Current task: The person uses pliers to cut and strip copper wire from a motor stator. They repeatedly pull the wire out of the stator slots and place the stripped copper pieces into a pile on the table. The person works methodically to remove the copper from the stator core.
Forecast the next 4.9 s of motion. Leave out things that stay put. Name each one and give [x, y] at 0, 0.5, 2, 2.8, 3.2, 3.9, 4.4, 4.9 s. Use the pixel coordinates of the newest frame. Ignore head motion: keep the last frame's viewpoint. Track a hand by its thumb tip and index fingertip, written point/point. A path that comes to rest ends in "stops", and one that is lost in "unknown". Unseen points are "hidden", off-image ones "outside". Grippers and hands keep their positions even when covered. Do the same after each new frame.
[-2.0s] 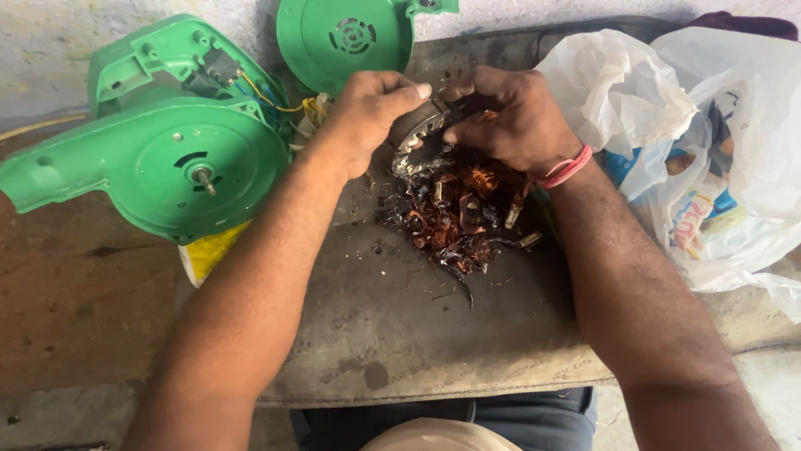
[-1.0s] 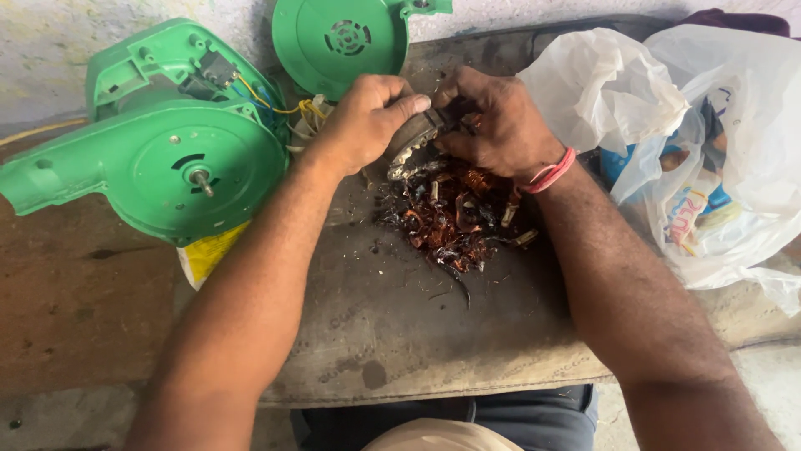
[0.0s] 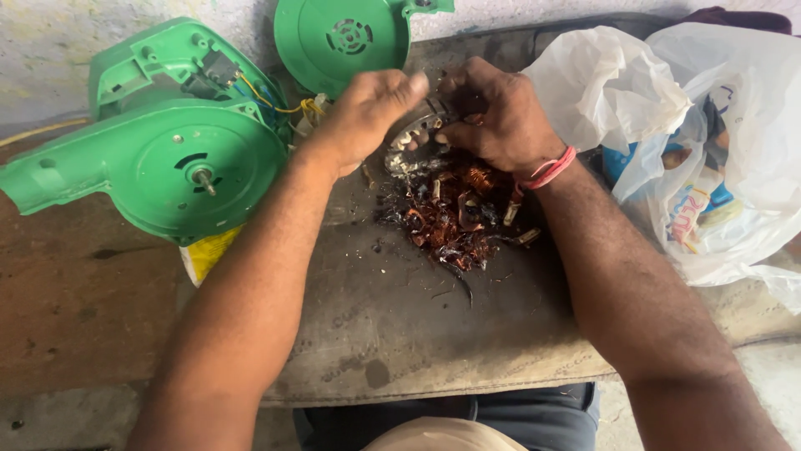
round slotted metal motor stator: [416, 135] [426, 122] [429, 114] [429, 114] [433, 114] [444, 110] stops
left hand: [421, 80]/[414, 64] [444, 129]/[430, 107] [440, 123]/[439, 87] [448, 127]/[438, 82] [442, 121]/[436, 88] [432, 123]/[427, 80] [441, 125]/[443, 88] [434, 121]/[438, 86]
right hand: [440, 133]/[448, 94] [445, 134]/[446, 95] [448, 115]/[456, 97] [447, 111]/[452, 88] [459, 102]/[458, 99] [452, 109]/[459, 105] stops

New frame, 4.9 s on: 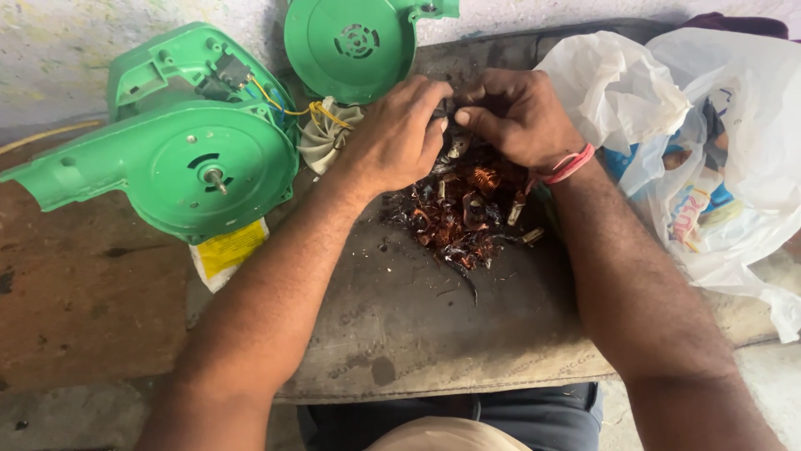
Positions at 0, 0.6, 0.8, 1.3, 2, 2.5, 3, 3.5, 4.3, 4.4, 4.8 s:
round slotted metal motor stator: [449, 118] [444, 119] [447, 117] [440, 118] [442, 138] [444, 146] [448, 145] [452, 145] [450, 139] [449, 129] [432, 117]
green-handled cutting pliers: hidden hidden hidden hidden [536, 193] [539, 177] [595, 155] [534, 126] [512, 135] [511, 142] [562, 141]
left hand: [442, 124]/[446, 89] [450, 125]/[447, 94] [449, 120]/[447, 90] [457, 122]/[439, 106] [457, 154]/[442, 119] [463, 154]/[453, 110] [459, 157]/[462, 94] [462, 151]/[471, 91] [463, 151]/[471, 79] [465, 145]/[460, 76] [435, 136]/[435, 66]
right hand: [460, 118]/[461, 109] [459, 121]/[459, 106] [462, 122]/[460, 105] [468, 126]/[461, 104] [539, 226]/[564, 212] [560, 219]/[577, 206] [656, 179]/[628, 155] [557, 160]/[562, 156] [515, 174]/[556, 177] [501, 168]/[522, 195] [564, 183]/[608, 193]

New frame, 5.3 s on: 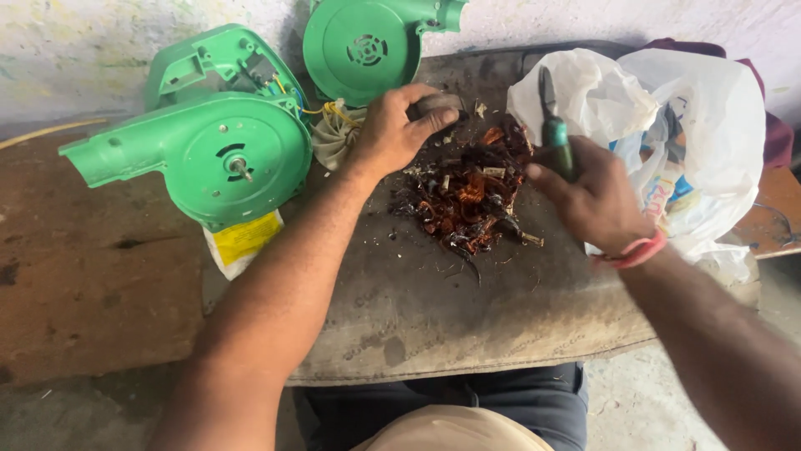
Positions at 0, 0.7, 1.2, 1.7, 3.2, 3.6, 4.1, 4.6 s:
round slotted metal motor stator: [438, 108] [447, 114] [451, 118] [448, 108] [436, 112] [454, 112] stops
green-handled cutting pliers: [554, 130] [484, 84] [482, 92] [475, 97] [488, 112] [493, 88] [478, 91] [484, 88]
left hand: [455, 121]/[447, 105] [444, 116]/[447, 109] [450, 114]/[453, 113] [452, 97]/[448, 97] [447, 88]/[437, 92] [462, 97]/[454, 101] stops
right hand: [533, 170]/[545, 168] [466, 131]/[470, 105] [462, 132]/[467, 111] [468, 126]/[480, 114] [483, 138]/[493, 133] [480, 121]/[486, 111] [473, 121]/[483, 108] [472, 118]/[481, 111]

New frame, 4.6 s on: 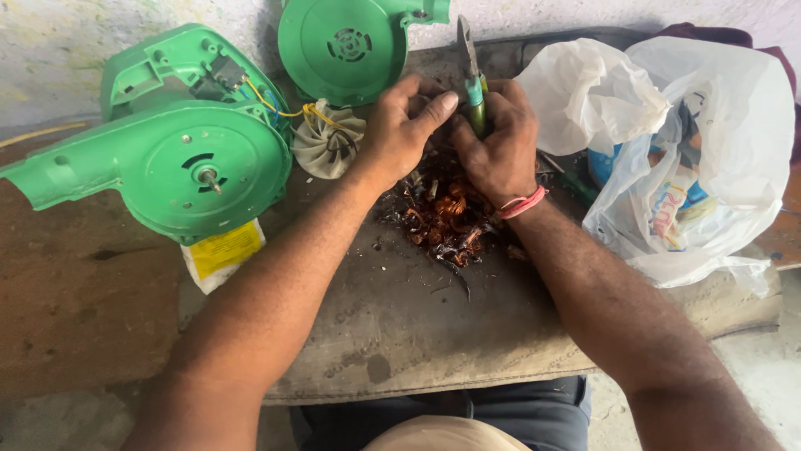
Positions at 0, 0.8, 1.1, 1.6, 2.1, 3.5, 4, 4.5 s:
round slotted metal motor stator: [442, 115] [445, 111] [442, 115] [434, 111] [441, 112] [429, 94] [428, 96] [405, 87]
green-handled cutting pliers: [474, 88] [486, 85] [526, 66] [492, 72] [513, 63] [486, 69] [492, 67] [513, 86]
left hand: [454, 100]/[446, 101] [454, 103]/[446, 99] [449, 93]/[444, 92] [435, 126]/[443, 100] [450, 113]/[413, 52] [419, 110]/[395, 34] [424, 115]/[412, 96] [403, 100]/[401, 82]
right hand: [461, 122]/[472, 113] [468, 121]/[472, 110] [494, 114]/[504, 84] [464, 118]/[478, 91] [474, 111]/[477, 97] [471, 114]/[458, 108] [468, 114]/[463, 103] [523, 125]/[519, 92]

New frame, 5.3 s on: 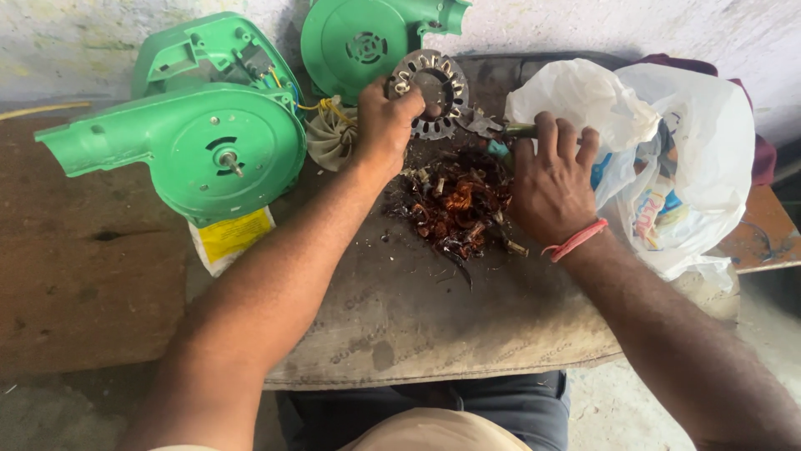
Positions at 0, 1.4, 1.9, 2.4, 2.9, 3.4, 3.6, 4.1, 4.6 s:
round slotted metal motor stator: [428, 94] [431, 105] [426, 98] [442, 113] [448, 123] [463, 101] stops
green-handled cutting pliers: [503, 134] [500, 160] [538, 154] [548, 85] [503, 68] [531, 65] [523, 67] [517, 71] [524, 70]
left hand: [421, 100]/[426, 92] [426, 109]/[415, 111] [424, 104]/[424, 98] [437, 108]/[441, 97] [449, 111]/[452, 93] [461, 115]/[460, 108] [462, 107]/[460, 90] [458, 128]/[448, 123] [455, 135]/[456, 105]
right hand: [525, 173]/[525, 143] [502, 191]/[524, 183] [540, 192]/[549, 177] [509, 121]/[517, 114] [476, 99]/[474, 100] [502, 85]/[496, 90] [491, 96]/[488, 98] [487, 106]/[486, 106] [488, 114]/[489, 98]

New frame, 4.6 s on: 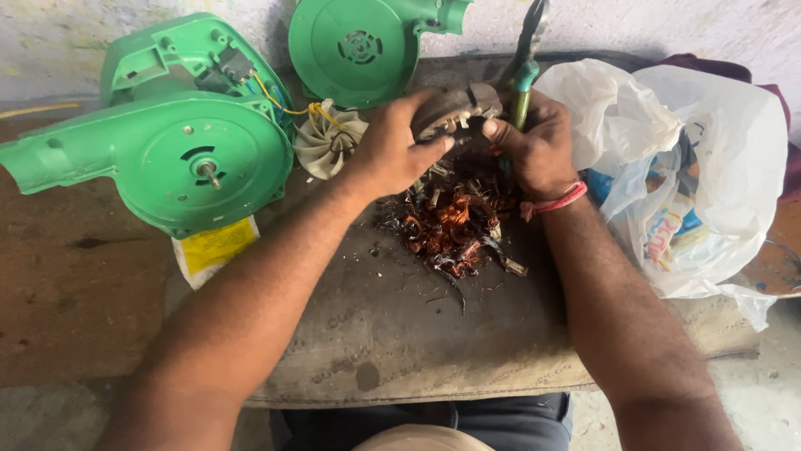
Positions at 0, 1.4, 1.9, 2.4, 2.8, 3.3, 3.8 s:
round slotted metal motor stator: [457, 113] [449, 108] [401, 115] [409, 122] [408, 122] [408, 119] [404, 127]
green-handled cutting pliers: [526, 74] [529, 65] [513, 84] [522, 105] [476, 120] [556, 101] [484, 103]
left hand: [448, 145]/[450, 111] [413, 85]/[414, 109] [388, 52]/[387, 84] [396, 57]/[393, 92] [400, 60]/[394, 94] [397, 62]/[395, 90] [399, 64]/[401, 84]
right hand: [484, 123]/[486, 104] [486, 119]/[492, 100] [503, 112]/[538, 72] [495, 109]/[515, 80] [493, 124]/[498, 82] [492, 107]/[527, 73] [493, 119]/[501, 83]

